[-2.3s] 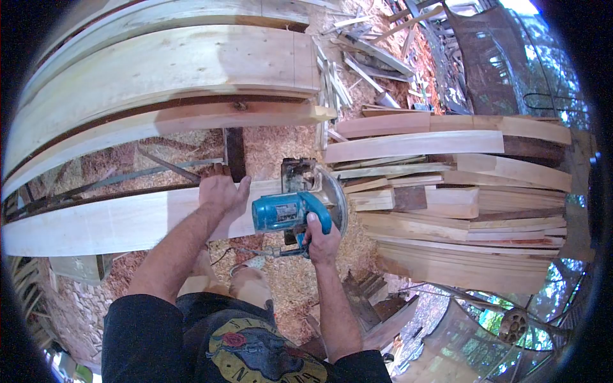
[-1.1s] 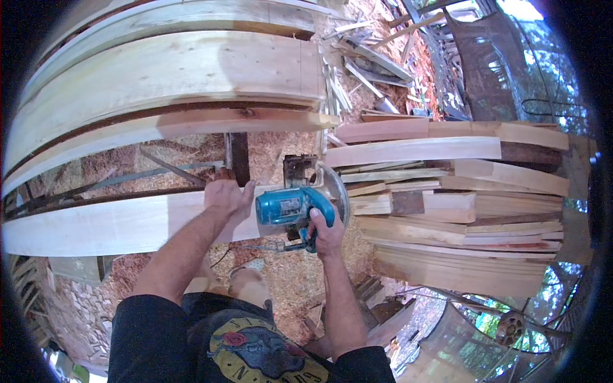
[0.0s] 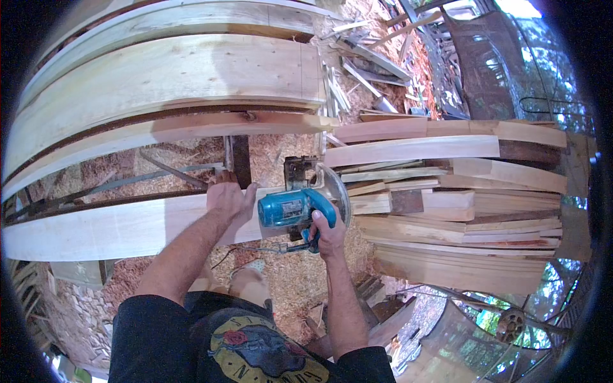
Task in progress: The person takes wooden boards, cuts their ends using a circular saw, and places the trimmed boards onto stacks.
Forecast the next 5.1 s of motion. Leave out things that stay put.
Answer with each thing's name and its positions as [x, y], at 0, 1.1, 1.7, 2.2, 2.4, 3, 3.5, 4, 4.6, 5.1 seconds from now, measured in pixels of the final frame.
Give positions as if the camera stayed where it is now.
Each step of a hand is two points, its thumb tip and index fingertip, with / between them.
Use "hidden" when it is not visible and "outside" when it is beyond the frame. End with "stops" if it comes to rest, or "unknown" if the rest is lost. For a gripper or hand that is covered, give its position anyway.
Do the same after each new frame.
teal circular saw: [304, 206] [306, 206] [308, 209] [337, 230] [356, 248] [311, 242] [307, 242] stops
long pale wooden board: [147, 227] [147, 229] [141, 232] [168, 227] [181, 229] [220, 220] [212, 219] [199, 219] [223, 211] [121, 238]
left hand: [254, 186]/[233, 196] [256, 187]/[235, 199] [257, 187]/[232, 192] [258, 186]/[232, 184] [257, 185]/[235, 179] [247, 183]/[233, 182] [225, 178]/[211, 175] [205, 173]/[195, 173] [248, 182]/[236, 179] [256, 187]/[231, 191]
right hand: [316, 212]/[320, 201] [318, 214]/[322, 202] [317, 218]/[323, 197] [346, 246]/[351, 229] [362, 257]/[364, 246] [314, 238]/[319, 236] [305, 238]/[307, 240] [303, 242]/[305, 238] [283, 264]/[282, 264] [298, 250]/[298, 250]

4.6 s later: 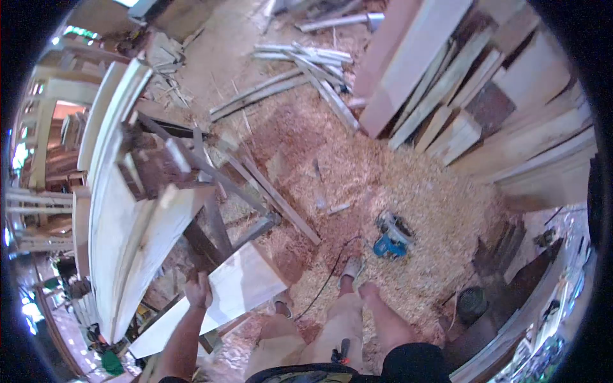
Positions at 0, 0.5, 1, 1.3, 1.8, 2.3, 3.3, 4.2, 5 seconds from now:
long pale wooden board: [190, 308] [161, 337] [157, 341] [156, 343] [160, 339] [159, 340] [146, 373] [110, 374] hidden
left hand: [203, 273]/[201, 271] [199, 280]/[203, 283] [178, 312]/[166, 298] [159, 336]/[153, 340] [162, 341]/[168, 349] [162, 343]/[168, 338] [146, 380]/[144, 363] outside unknown
right hand: [359, 290]/[361, 288] [311, 304]/[319, 299] [206, 312]/[207, 300] [208, 308]/[208, 296] [180, 306]/[182, 293] [172, 317]/[184, 303] [213, 329]/[229, 324] [264, 299]/[270, 301] unknown

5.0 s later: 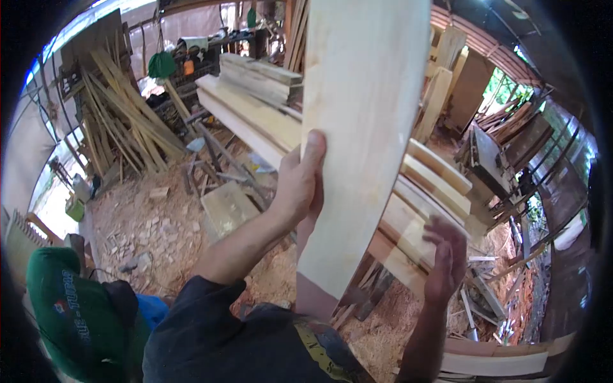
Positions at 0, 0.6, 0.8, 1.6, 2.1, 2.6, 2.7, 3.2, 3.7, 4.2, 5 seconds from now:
long pale wooden board: [354, 153] [395, 187] [399, 215] [335, 258] [301, 236] [291, 214] [294, 218] [287, 220] [295, 233] [328, 265] [336, 275]
left hand: [316, 132]/[333, 139] [369, 179]/[366, 180] [375, 211]/[361, 208] [361, 252]/[343, 245] [321, 221]/[305, 217] [303, 201]/[287, 195] [300, 200]/[290, 195] [298, 208]/[288, 203] [301, 207]/[303, 206] [315, 227]/[306, 225] [348, 257]/[340, 253]
right hand: [445, 245]/[441, 224] [472, 203]/[466, 179] [475, 206]/[478, 192] [438, 312]/[438, 301] [368, 305]/[362, 298] [338, 273]/[332, 270] [333, 273]/[326, 269] [331, 273]/[321, 271] [325, 278]/[318, 276] [346, 293]/[337, 292] [346, 305]/[340, 303]

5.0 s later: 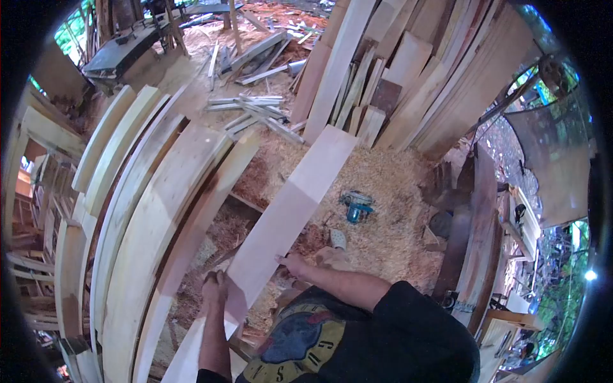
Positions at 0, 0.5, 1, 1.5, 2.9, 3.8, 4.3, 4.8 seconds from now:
teal circular saw: [356, 207] [356, 207] [356, 207] [357, 203] [381, 209] [359, 203] [352, 208] [349, 209]
long pale wooden board: [244, 278] [269, 235] [259, 234] [246, 217] [273, 231] [271, 238] [270, 243] [269, 248]
left hand: [220, 271]/[217, 276] [256, 208]/[248, 219] [233, 216]/[220, 226] [242, 211]/[231, 213] [256, 218]/[251, 222] [264, 211]/[261, 220] stops
right hand: [276, 256]/[274, 260] [303, 252]/[302, 252] [373, 225]/[374, 226] [364, 211]/[363, 204] [392, 198]/[388, 205] [376, 194]/[371, 203] [367, 197]/[363, 209] [364, 198]/[358, 211]

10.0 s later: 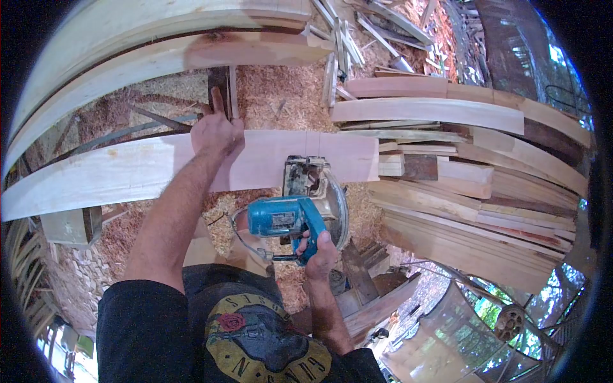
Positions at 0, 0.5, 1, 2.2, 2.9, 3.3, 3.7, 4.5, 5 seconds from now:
long pale wooden board: [194, 163] [193, 165] [192, 167] [188, 172] [186, 177] [184, 179] [185, 184] [184, 191] [185, 200]
left hand: [237, 120]/[221, 128] [234, 122]/[221, 130] [233, 125]/[223, 133] [231, 127]/[210, 107] [233, 129]/[218, 137] [234, 130]/[219, 142] [231, 140]/[209, 123] [230, 146]/[214, 144] [232, 151]/[217, 163]

